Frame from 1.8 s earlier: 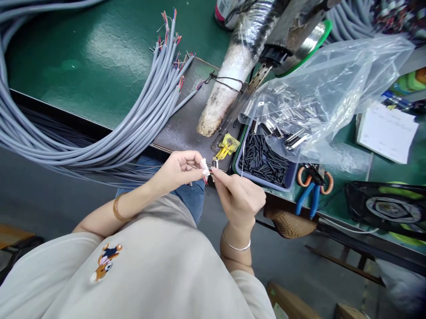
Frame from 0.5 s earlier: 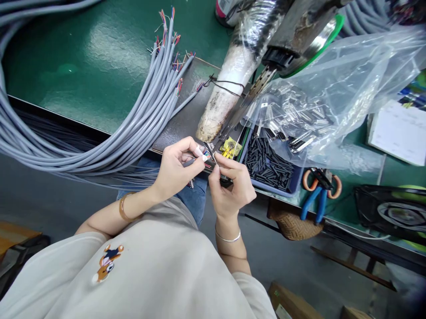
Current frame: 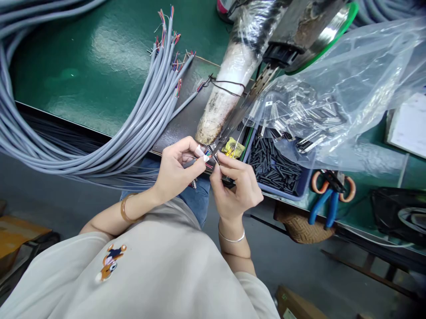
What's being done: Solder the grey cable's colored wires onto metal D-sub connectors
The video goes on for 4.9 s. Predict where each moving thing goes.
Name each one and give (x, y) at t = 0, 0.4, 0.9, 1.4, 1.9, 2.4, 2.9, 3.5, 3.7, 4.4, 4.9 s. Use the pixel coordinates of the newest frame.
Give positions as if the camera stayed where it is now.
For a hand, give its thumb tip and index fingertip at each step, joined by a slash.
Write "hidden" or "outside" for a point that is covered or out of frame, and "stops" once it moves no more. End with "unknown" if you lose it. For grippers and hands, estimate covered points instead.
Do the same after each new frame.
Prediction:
grey cable with metal D-sub connector: (208, 155) (207, 157) (207, 157) (208, 157) (209, 159) (210, 155) (210, 159) (214, 182) (213, 182) (206, 171) (206, 170)
thin solder wire: (238, 142) (236, 144) (237, 143) (236, 142) (249, 151) (237, 143) (236, 143) (244, 151) (243, 150) (242, 155) (242, 155)
left hand: (213, 160)/(202, 159) (210, 163)/(198, 162) (209, 161)/(199, 162) (210, 161)/(200, 162) (207, 166)/(201, 166) (206, 162)/(203, 164) (208, 165)/(202, 165) (207, 190)/(210, 189) (204, 190)/(210, 197) (200, 189)/(205, 178) (210, 184)/(203, 177)
right hand: (214, 166)/(215, 172) (212, 170)/(211, 178) (213, 166)/(213, 170) (210, 166)/(211, 172) (255, 180)/(271, 177) (215, 166)/(216, 169) (216, 172)/(218, 175) (222, 175)/(227, 181) (219, 174)/(225, 181) (211, 177)/(211, 178) (219, 180)/(215, 174)

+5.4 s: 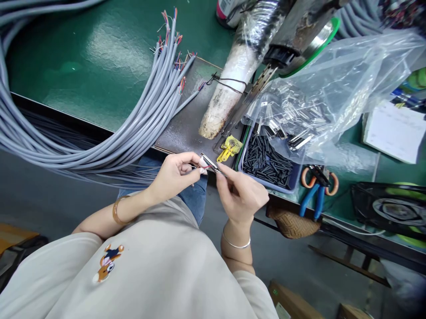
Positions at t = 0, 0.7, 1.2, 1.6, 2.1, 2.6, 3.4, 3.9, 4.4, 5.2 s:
grey cable with metal D-sub connector: (207, 164) (209, 167) (206, 163) (209, 157) (211, 150) (211, 150) (210, 149) (210, 151) (211, 160) (220, 179)
thin solder wire: (243, 149) (243, 149) (246, 150) (241, 143) (240, 139) (240, 138) (239, 136) (238, 138) (240, 145) (244, 159)
left hand: (205, 173)/(206, 170) (214, 174)/(203, 174) (212, 173)/(200, 169) (213, 166)/(202, 163) (210, 155)/(204, 155) (212, 155)/(206, 154) (210, 153)/(206, 154) (211, 156)/(205, 158) (206, 176)/(206, 157) (207, 192)/(209, 178)
right hand: (218, 172)/(215, 167) (223, 175)/(221, 176) (229, 174)/(229, 171) (218, 169)/(221, 170) (217, 164)/(219, 167) (216, 164)/(219, 169) (216, 161)/(217, 164) (214, 164)/(215, 169) unknown

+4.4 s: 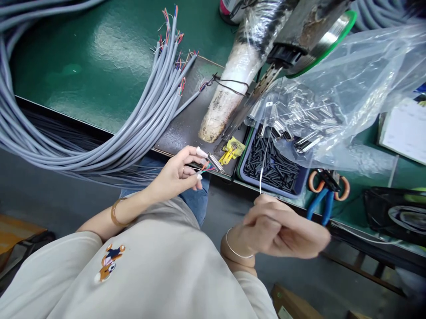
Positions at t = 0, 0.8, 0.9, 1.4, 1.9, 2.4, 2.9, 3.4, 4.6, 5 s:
grey cable with metal D-sub connector: (211, 164) (219, 184) (214, 184) (201, 166) (213, 182) (217, 183) (214, 183) (212, 174) (208, 166) (207, 159)
thin solder wire: (241, 149) (244, 165) (257, 161) (280, 145) (262, 153) (247, 148) (244, 147) (246, 148) (248, 152) (242, 146)
black heat-shrink sleeve: hidden hidden hidden (264, 165) (261, 179) (220, 174) (214, 175) hidden hidden hidden
left hand: (206, 180)/(206, 160) (205, 198)/(208, 183) (204, 191)/(201, 183) (192, 177)/(186, 166) (215, 184)/(206, 178) (216, 187)/(208, 182) (213, 188)/(206, 183) (209, 178)/(201, 176) (209, 173)/(201, 170) (204, 163)/(202, 165)

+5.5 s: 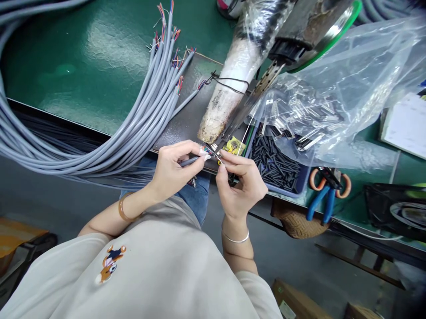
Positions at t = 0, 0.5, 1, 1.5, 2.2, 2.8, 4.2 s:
thin solder wire: (245, 136) (246, 135) (239, 135) (239, 135) (240, 136) (253, 155) (240, 138)
right hand: (219, 166)/(220, 170) (218, 165)/(220, 171) (216, 162)/(217, 165) (215, 160)/(216, 164) (214, 165)/(215, 171) (255, 182)/(278, 175) (215, 166)/(216, 169)

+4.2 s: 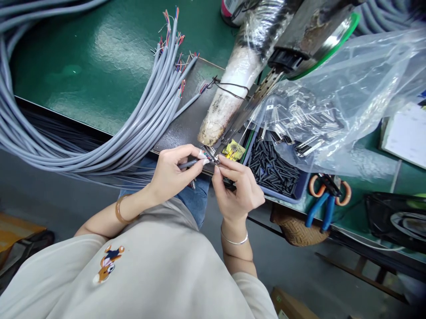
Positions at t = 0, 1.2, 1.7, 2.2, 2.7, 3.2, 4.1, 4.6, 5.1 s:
grey cable with metal D-sub connector: (208, 156) (213, 184) (217, 184) (211, 185) (213, 191) hidden hidden hidden hidden
thin solder wire: (240, 142) (247, 149) (248, 150) (245, 149) (248, 151) (283, 197) (263, 185) (266, 182) (259, 170)
grey cable with stripped colored wires: hidden hidden hidden hidden hidden hidden (174, 57) (130, 73) (194, 180)
left hand: (203, 161)/(203, 162) (210, 182)/(209, 186) (204, 188)/(197, 193) (204, 188)/(193, 195) (205, 195)/(195, 200) (176, 131)/(175, 121) (177, 84)/(175, 73) (152, 86)/(134, 40) (210, 187)/(199, 191)
right hand: (214, 168)/(215, 171) (222, 174)/(226, 179) (225, 172)/(227, 178) (217, 172)/(221, 178) (230, 173)/(232, 177) (277, 265)/(242, 222) (255, 224)/(242, 209) (266, 218)/(253, 207) (253, 201)/(239, 193)

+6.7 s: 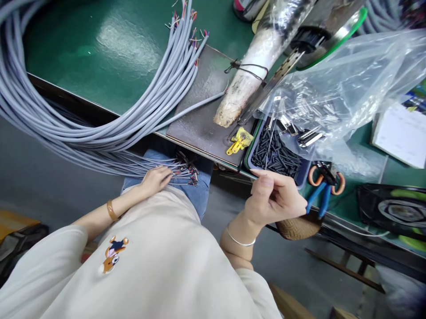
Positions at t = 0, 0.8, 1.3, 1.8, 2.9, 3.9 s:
thin solder wire: (269, 149) (269, 154) (273, 160) (280, 160) (285, 174) (276, 171)
grey cable with stripped colored wires: hidden (199, 174) (183, 132) (153, 55) hidden hidden
left hand: (171, 176)/(173, 176) (177, 185)/(178, 186) unknown
right hand: (262, 174)/(248, 171) (268, 176)/(253, 170) (276, 184)/(257, 176) (276, 184)/(260, 178) (330, 206)/(286, 180) (308, 197)/(284, 179)

